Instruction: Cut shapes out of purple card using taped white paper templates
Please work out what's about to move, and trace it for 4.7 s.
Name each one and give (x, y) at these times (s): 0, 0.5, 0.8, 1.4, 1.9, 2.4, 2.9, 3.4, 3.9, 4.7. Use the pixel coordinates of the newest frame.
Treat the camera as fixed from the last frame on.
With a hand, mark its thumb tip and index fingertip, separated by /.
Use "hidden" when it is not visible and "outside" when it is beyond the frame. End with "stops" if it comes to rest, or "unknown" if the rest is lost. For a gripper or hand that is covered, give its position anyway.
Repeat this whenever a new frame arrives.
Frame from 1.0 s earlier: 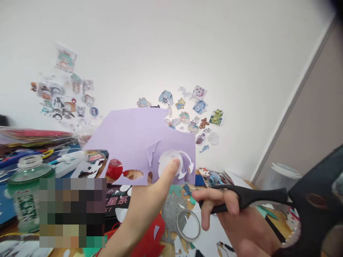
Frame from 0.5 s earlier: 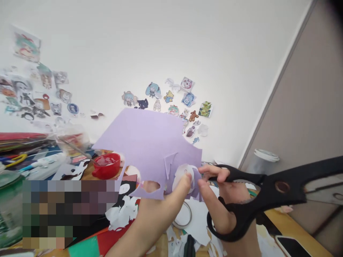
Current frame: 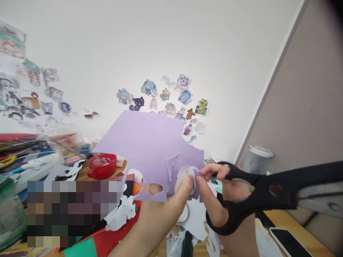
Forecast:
purple card sheet with taped white template: (151, 152) (163, 150) (168, 151) (173, 154) (175, 157) (165, 150) (169, 151) (171, 146) (172, 144) (139, 136)
large black-handled scissors: (274, 190) (271, 165) (270, 158) (265, 157) (263, 156) (263, 171) (253, 177) (251, 179) (271, 174) hidden
purple card offcut: hidden hidden (212, 208) (214, 208) (215, 208) (212, 211) (208, 214) (205, 217) (215, 226) hidden
left hand: (190, 174)/(189, 184) (189, 174)/(186, 173) (189, 176)/(192, 175) (191, 180)/(191, 184) (191, 179)/(194, 180) (197, 177)/(196, 185) (193, 173)/(190, 173) (195, 175)/(196, 179) (194, 176)/(190, 170) (172, 155)/(168, 158)
right hand: (201, 175)/(213, 180) (205, 178)/(218, 180) (206, 180)/(220, 181) (208, 181)/(221, 183) (209, 181)/(222, 184) (207, 181)/(220, 185) (204, 184)/(214, 189) (202, 187)/(214, 194) (208, 189)/(222, 196) unknown

